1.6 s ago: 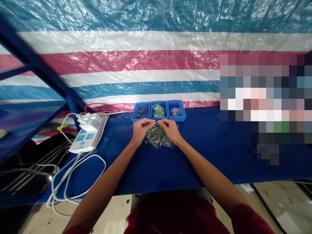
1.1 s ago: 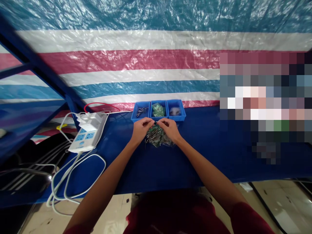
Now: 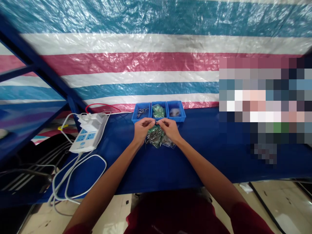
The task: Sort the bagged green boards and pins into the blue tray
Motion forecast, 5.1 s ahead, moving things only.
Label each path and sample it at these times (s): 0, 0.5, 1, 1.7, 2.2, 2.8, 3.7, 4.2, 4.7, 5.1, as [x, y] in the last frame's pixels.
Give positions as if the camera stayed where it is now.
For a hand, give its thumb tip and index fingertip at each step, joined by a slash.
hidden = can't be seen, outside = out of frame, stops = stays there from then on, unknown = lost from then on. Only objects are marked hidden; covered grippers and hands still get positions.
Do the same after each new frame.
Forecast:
left hand: [156, 121]/[154, 121] [157, 125]/[154, 127] [155, 124]/[154, 124] [148, 119]/[150, 118] [153, 122]/[155, 120] [156, 123]/[156, 127] [157, 124]/[156, 126] [155, 122]/[156, 126] [156, 122]/[156, 127] [153, 119]/[153, 120]
right hand: [158, 121]/[157, 125] [159, 121]/[159, 126] [159, 123]/[159, 127] [156, 135]/[156, 132] [161, 126]/[160, 127] [158, 123]/[159, 128] [162, 117]/[161, 126] [160, 120]/[160, 126] [158, 122]/[158, 127] [161, 119]/[159, 122]

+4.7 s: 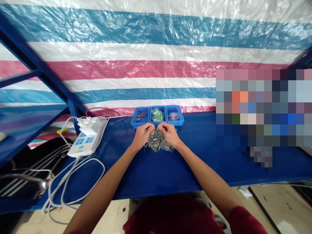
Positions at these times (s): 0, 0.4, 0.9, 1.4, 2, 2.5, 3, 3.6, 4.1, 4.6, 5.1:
left hand: [155, 126]/[155, 131] [152, 123]/[152, 124] [149, 126]/[151, 126] [154, 128]/[155, 127] [155, 127]/[155, 130] [153, 124]/[151, 126] [155, 127]/[153, 128] [154, 126]/[154, 129] [154, 125]/[154, 130] [131, 115]/[133, 115] [148, 124]/[149, 125]
right hand: [158, 126]/[157, 131] [160, 123]/[158, 126] [160, 131]/[158, 130] [161, 132]/[160, 133] [158, 126]/[159, 130] [158, 122]/[158, 130] [162, 120]/[160, 128] [159, 125]/[158, 129] [159, 124]/[158, 126] [161, 124]/[158, 124] [154, 139]/[155, 137]

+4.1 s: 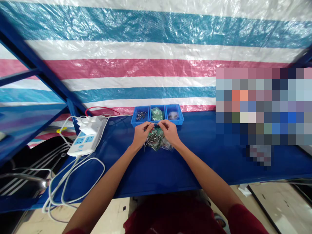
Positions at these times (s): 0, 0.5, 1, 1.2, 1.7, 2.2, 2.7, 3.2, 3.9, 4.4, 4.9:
left hand: [154, 124]/[153, 129] [130, 114]/[133, 114] [148, 123]/[149, 124] [151, 125]/[152, 126] [151, 125]/[152, 125] [155, 127]/[155, 126] [154, 126]/[154, 128] [154, 125]/[154, 127] [156, 128]/[156, 126] [153, 125]/[153, 129] [139, 116]/[140, 116]
right hand: [159, 123]/[158, 126] [160, 123]/[157, 123] [154, 139]/[154, 136] [155, 136]/[156, 137] [157, 134]/[157, 134] [157, 125]/[158, 128] [158, 124]/[160, 129] [157, 123]/[159, 129] [157, 124]/[158, 130] [157, 125]/[157, 129] [161, 123]/[159, 127]

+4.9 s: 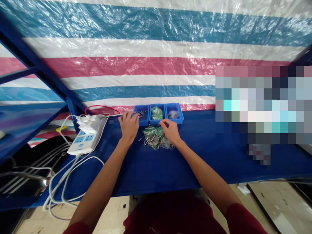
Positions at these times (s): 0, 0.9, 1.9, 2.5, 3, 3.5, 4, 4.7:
left hand: [138, 115]/[140, 115] [156, 127]/[154, 120] [153, 123]/[151, 120] [155, 124]/[152, 119] [155, 123]/[153, 121] [155, 125]/[152, 125] [156, 124]/[153, 123] [152, 121]/[153, 121]
right hand: [161, 122]/[159, 126] [156, 124]/[162, 130] [159, 125]/[154, 123] [159, 125]/[156, 121] [161, 122]/[157, 122] [160, 122]/[156, 121] [160, 122]/[160, 119] [160, 125]/[156, 123]

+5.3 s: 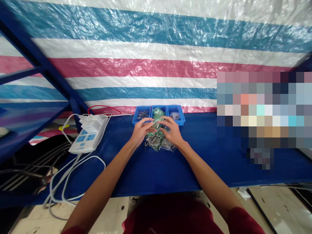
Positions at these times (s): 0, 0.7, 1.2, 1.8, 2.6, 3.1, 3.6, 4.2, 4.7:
small bagged green board: [156, 124] [159, 111] [160, 115] hidden hidden hidden hidden hidden hidden
left hand: [154, 122]/[154, 121] [159, 114]/[159, 114] [159, 120]/[160, 115] [156, 120]/[158, 122] [154, 126]/[155, 125] [156, 128]/[156, 128] [157, 127]/[156, 130] [153, 123]/[153, 126] [158, 130]/[155, 125]
right hand: [160, 127]/[157, 125] [171, 118]/[168, 118] [170, 119]/[166, 120] [165, 133]/[164, 131] [164, 127]/[163, 127] [159, 125]/[159, 130] [159, 125]/[159, 131] [161, 121]/[161, 129] [158, 127]/[158, 131]

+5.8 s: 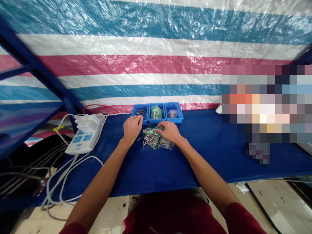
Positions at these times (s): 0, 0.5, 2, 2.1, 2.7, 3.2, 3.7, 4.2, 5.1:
left hand: [142, 118]/[144, 118] [150, 125]/[150, 126] [155, 127]/[155, 129] [154, 126]/[154, 129] [153, 124]/[153, 124] [152, 124]/[152, 127] [150, 122]/[150, 123] [155, 126]/[155, 126] [153, 124]/[154, 127]
right hand: [156, 130]/[157, 129] [158, 134]/[158, 134] [157, 123]/[158, 129] [157, 124]/[158, 129] [156, 121]/[157, 129] [156, 121]/[157, 130] [159, 119]/[158, 129] [156, 123]/[158, 130] [157, 122]/[157, 127]

